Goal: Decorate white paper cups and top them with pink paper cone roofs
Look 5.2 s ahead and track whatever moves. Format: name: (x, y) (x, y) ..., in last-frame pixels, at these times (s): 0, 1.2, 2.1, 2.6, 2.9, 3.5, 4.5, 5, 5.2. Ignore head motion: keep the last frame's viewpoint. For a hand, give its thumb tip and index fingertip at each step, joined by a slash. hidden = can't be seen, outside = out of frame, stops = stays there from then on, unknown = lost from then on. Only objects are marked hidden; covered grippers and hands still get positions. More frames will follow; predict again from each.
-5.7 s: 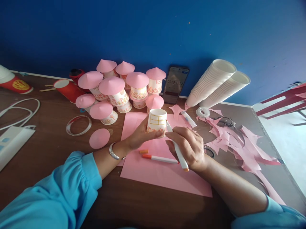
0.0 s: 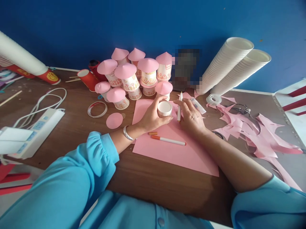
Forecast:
decorated white paper cup: (164, 110) (164, 115) (165, 114) (163, 115) (164, 117) stops
white marker with orange end: (180, 107) (178, 110) (178, 119) (179, 118) (177, 121) (176, 123) (195, 128) (190, 133) (188, 134)
left hand: (173, 118)/(170, 98) (167, 98)/(171, 104) (162, 129)/(161, 104) (166, 125)/(160, 113) (167, 127)/(162, 113) (167, 128)/(162, 114) (152, 131)/(150, 131) (164, 138)/(160, 132) (165, 140)/(161, 134)
right hand: (182, 112)/(174, 101) (181, 114)/(173, 105) (182, 121)/(173, 114) (180, 121)/(174, 113) (181, 121)/(173, 115) (179, 122)/(172, 118) (182, 125)/(183, 127) (182, 133)/(184, 135) (180, 135)/(181, 136)

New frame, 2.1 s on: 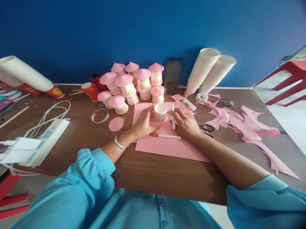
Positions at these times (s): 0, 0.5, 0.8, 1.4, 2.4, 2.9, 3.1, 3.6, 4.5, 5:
white marker with orange end: (173, 117) (173, 116) (172, 119) (172, 121) (186, 121) (182, 125) (181, 125) (179, 123) (177, 118) (177, 118)
orange marker cap: (152, 131) (152, 131) hidden hidden (150, 130) (157, 129) (158, 131) (161, 128) (173, 108) (173, 108)
left hand: (160, 127)/(157, 105) (163, 123)/(156, 113) (164, 124)/(159, 113) (164, 125)/(158, 113) (151, 129)/(149, 129) (161, 132)/(158, 128) (162, 133)/(159, 130) (163, 131)/(161, 129) (144, 113)/(147, 105) (124, 130)/(123, 118)
right hand: (176, 118)/(168, 112) (175, 118)/(168, 112) (176, 118)/(168, 114) (174, 119)/(167, 117) (175, 118)/(176, 121) (175, 125)/(177, 127) (173, 126)/(175, 128) (173, 123)/(172, 126) (185, 112)/(180, 112) (184, 112)/(180, 113)

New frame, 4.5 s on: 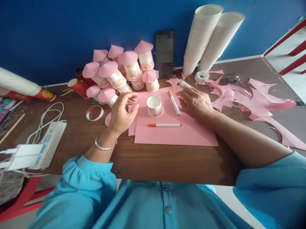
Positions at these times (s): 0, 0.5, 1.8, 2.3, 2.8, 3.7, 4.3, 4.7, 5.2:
white glue tube with blue label: (186, 85) (186, 85) (185, 87) (161, 108) (176, 87) (158, 109) stops
left hand: (137, 105)/(138, 95) (121, 124)/(117, 113) (142, 96)/(139, 88) (155, 117)/(157, 107) (142, 106)/(145, 103) (153, 113)/(151, 107) (153, 116)/(145, 105) (153, 116)/(143, 105) (152, 115)/(140, 104)
right hand: (182, 97)/(177, 97) (181, 97)/(178, 99) (186, 87)/(186, 84) (159, 112)/(155, 109) (176, 85)/(177, 89) (166, 105)/(165, 109) (167, 106)/(163, 104) (166, 107)/(161, 101) (166, 108)/(161, 103)

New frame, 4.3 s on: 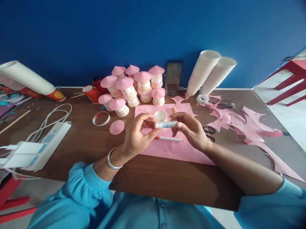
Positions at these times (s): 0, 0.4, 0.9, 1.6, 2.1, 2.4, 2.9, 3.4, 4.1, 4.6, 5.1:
decorated white paper cup: (161, 118) (161, 118) (161, 118) (161, 118) (161, 118) (161, 118) (161, 119) (164, 124) (166, 128) stops
white glue tube with blue label: (167, 125) (166, 124) (165, 124) (165, 126) (165, 126) (180, 115) (184, 110) (179, 116) (176, 123) (178, 119) (185, 111)
left hand: (162, 129)/(156, 119) (162, 130)/(155, 119) (161, 128)/(152, 118) (160, 129)/(154, 118) (161, 130)/(154, 119) (162, 139)/(147, 104) (167, 126)/(164, 115) (171, 130)/(167, 118) (173, 135)/(169, 121) (171, 134)/(169, 122) (170, 132)/(168, 120)
right hand: (176, 123)/(171, 120) (175, 124)/(169, 117) (174, 124)/(169, 118) (172, 125)/(166, 127) (174, 123)/(164, 124) (184, 115)/(183, 116) (192, 103)/(187, 109) (183, 119)/(183, 115) (174, 128)/(173, 120) (176, 124)/(176, 118) (178, 114)/(184, 114)

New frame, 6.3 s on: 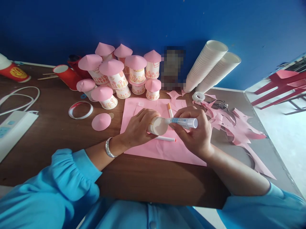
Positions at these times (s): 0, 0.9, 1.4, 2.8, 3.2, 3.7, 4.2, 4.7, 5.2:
decorated white paper cup: (158, 126) (156, 123) (155, 120) (154, 120) (154, 119) (155, 116) (154, 119) stops
white glue tube with blue label: (183, 122) (183, 117) (181, 120) (180, 116) (180, 120) (178, 121) (175, 126) (176, 125) (177, 124)
left hand: (164, 132)/(161, 118) (164, 130)/(159, 115) (163, 128)/(157, 112) (162, 126)/(156, 112) (162, 125)/(155, 110) (154, 123)/(158, 107) (163, 125)/(155, 111) (157, 124)/(156, 107) (162, 124)/(155, 110)
right hand: (171, 122)/(182, 120) (171, 119)/(181, 115) (170, 120)/(180, 118) (171, 117)/(180, 114) (168, 121)/(178, 119) (167, 122)/(177, 119) (165, 126)/(175, 124) stops

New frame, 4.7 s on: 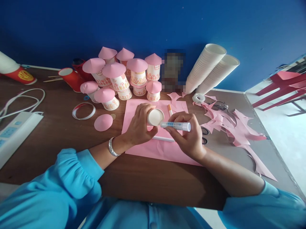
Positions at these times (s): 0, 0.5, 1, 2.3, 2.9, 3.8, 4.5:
white glue tube with blue label: (176, 126) (177, 125) (181, 118) (176, 126) (181, 115) (183, 112) (183, 109)
left hand: (158, 124)/(157, 108) (162, 125)/(156, 111) (160, 124)/(156, 109) (163, 125)/(153, 111) (163, 128)/(159, 113) (163, 128)/(158, 112) (160, 127)/(161, 111)
right hand: (167, 126)/(177, 124) (167, 126)/(177, 123) (171, 119)/(180, 117) (166, 126)/(176, 124) (172, 116)/(181, 114) (174, 113)/(181, 111) (175, 111)/(181, 108)

